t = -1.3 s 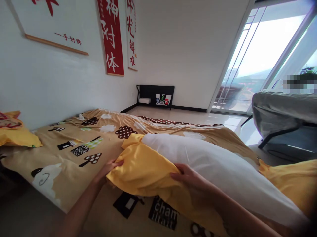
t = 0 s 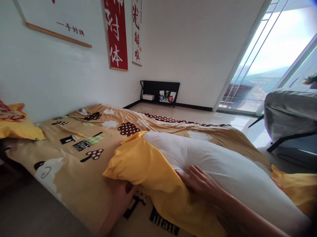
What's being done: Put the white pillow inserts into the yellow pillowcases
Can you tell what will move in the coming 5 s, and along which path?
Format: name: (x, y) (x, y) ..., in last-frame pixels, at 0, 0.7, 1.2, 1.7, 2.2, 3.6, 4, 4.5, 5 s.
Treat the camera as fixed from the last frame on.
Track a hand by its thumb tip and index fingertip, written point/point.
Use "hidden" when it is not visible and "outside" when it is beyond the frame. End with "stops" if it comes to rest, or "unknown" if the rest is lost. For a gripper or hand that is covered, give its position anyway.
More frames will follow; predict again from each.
white pillow insert: (211, 170) (207, 180) (208, 172) (216, 171) (218, 174) (206, 172) (218, 173) (204, 172) (193, 170)
yellow pillowcase: (144, 170) (132, 179) (133, 173) (147, 157) hidden (138, 168) (140, 163) (133, 176) (131, 175)
left hand: (139, 181)/(136, 184) (153, 211)/(149, 226) (151, 172)/(153, 172) (163, 159)/(164, 164) unknown
right hand: (185, 179)/(175, 172) (162, 181)/(164, 183) (176, 174)/(165, 169) (171, 169)/(169, 170) (173, 171)/(165, 167) (154, 171)/(157, 171) (159, 161)/(157, 158) (168, 197)/(165, 196) (175, 141)/(178, 141)

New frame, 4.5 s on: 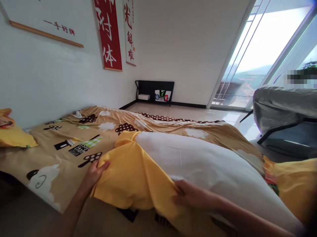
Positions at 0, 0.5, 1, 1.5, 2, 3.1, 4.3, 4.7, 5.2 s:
white pillow insert: (206, 168) (193, 167) (211, 165) (239, 179) (235, 185) (258, 188) (252, 189) (241, 184) (246, 184)
yellow pillowcase: (135, 178) (132, 177) (133, 175) (132, 164) (129, 166) (149, 144) (160, 150) (165, 141) (155, 152)
left hand: (111, 163)/(110, 163) (105, 172)/(110, 171) (145, 117)/(144, 116) (136, 132)/(135, 124) (138, 121)/(139, 115) (195, 142)/(193, 141) (129, 141)/(129, 144) (99, 144)/(102, 147) (116, 127)/(122, 129)
right hand: (173, 196)/(170, 196) (174, 140)/(178, 139) (217, 139)/(208, 131) (225, 189)/(227, 164) (188, 169)/(187, 138) (192, 142)/(194, 128) (191, 119)/(198, 129) (211, 105)/(220, 117) (199, 129)/(197, 138)

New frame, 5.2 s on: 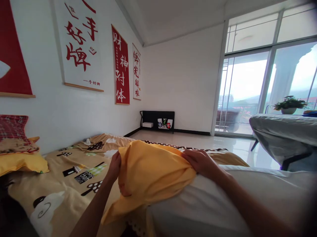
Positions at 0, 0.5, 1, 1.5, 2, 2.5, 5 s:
white pillow insert: (218, 201) (213, 198) (215, 198) (222, 195) (216, 197) (213, 191) (224, 202)
yellow pillowcase: (151, 174) (154, 179) (155, 178) (156, 180) (155, 174) (148, 166) (158, 180)
left hand: (123, 153)/(127, 155) (134, 161)/(140, 156) (133, 157)/(132, 152) (125, 146)/(123, 153) (124, 147)/(124, 153) (122, 164)/(123, 163) unknown
right hand: (182, 155)/(184, 163) (187, 161)/(183, 162) (188, 161)/(184, 162) (193, 164)/(186, 163) (191, 161)/(189, 165) (159, 174)/(157, 163) (139, 194)/(141, 195)

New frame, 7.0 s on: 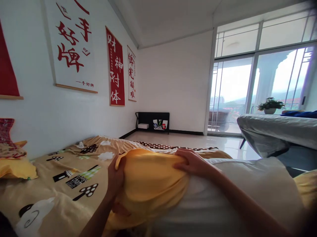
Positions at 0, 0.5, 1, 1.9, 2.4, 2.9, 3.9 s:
white pillow insert: (211, 197) (212, 194) (212, 199) (208, 186) (208, 184) (207, 185) (200, 189)
left hand: (126, 156)/(126, 160) (114, 147)/(117, 152) unknown
right hand: (172, 164)/(175, 162) (184, 154)/(190, 154) (184, 167)/(187, 166) (197, 200)/(184, 187) (181, 213)/(178, 199) (184, 199)/(183, 204) (161, 178)/(159, 180)

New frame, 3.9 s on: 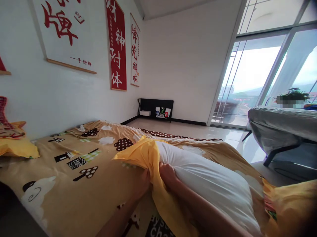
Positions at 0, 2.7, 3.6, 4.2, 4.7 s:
white pillow insert: (203, 181) (216, 196) (216, 196) (216, 196) (218, 199)
yellow pillowcase: (149, 165) (147, 200) (141, 206) (145, 208) (145, 205)
left hand: (152, 171)/(155, 172) (122, 171)/(120, 176) (114, 158)/(111, 164) (124, 160)/(123, 165) (119, 183)/(118, 184)
right hand: (161, 167)/(159, 168) (180, 192)/(184, 198) (190, 212)/(195, 223) (187, 210)/(190, 220) (203, 233)/(201, 210)

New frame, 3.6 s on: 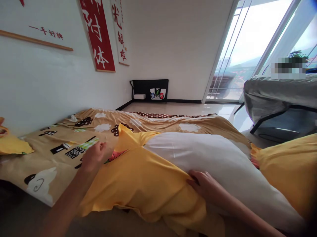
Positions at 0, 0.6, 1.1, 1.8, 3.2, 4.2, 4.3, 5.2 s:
white pillow insert: (211, 165) (211, 165) (214, 165) (202, 151) (203, 168) (204, 152) (203, 156) (193, 146)
yellow pillowcase: (144, 181) (147, 181) (147, 179) (145, 160) (136, 174) (129, 123) (126, 130) (121, 122)
left hand: (111, 143)/(109, 149) (122, 144)/(122, 148) (119, 165)/(119, 165) (112, 144)/(109, 146) (112, 188)/(125, 182) (125, 150)/(128, 151) (130, 149)/(133, 147) (156, 114)/(155, 114)
right hand: (188, 179)/(193, 187) (185, 178)/(188, 185) (199, 193)/(198, 177) (186, 168)/(182, 157) (228, 154)/(221, 148) (211, 153)/(205, 154) (207, 161)/(199, 161) (177, 141)/(168, 127)

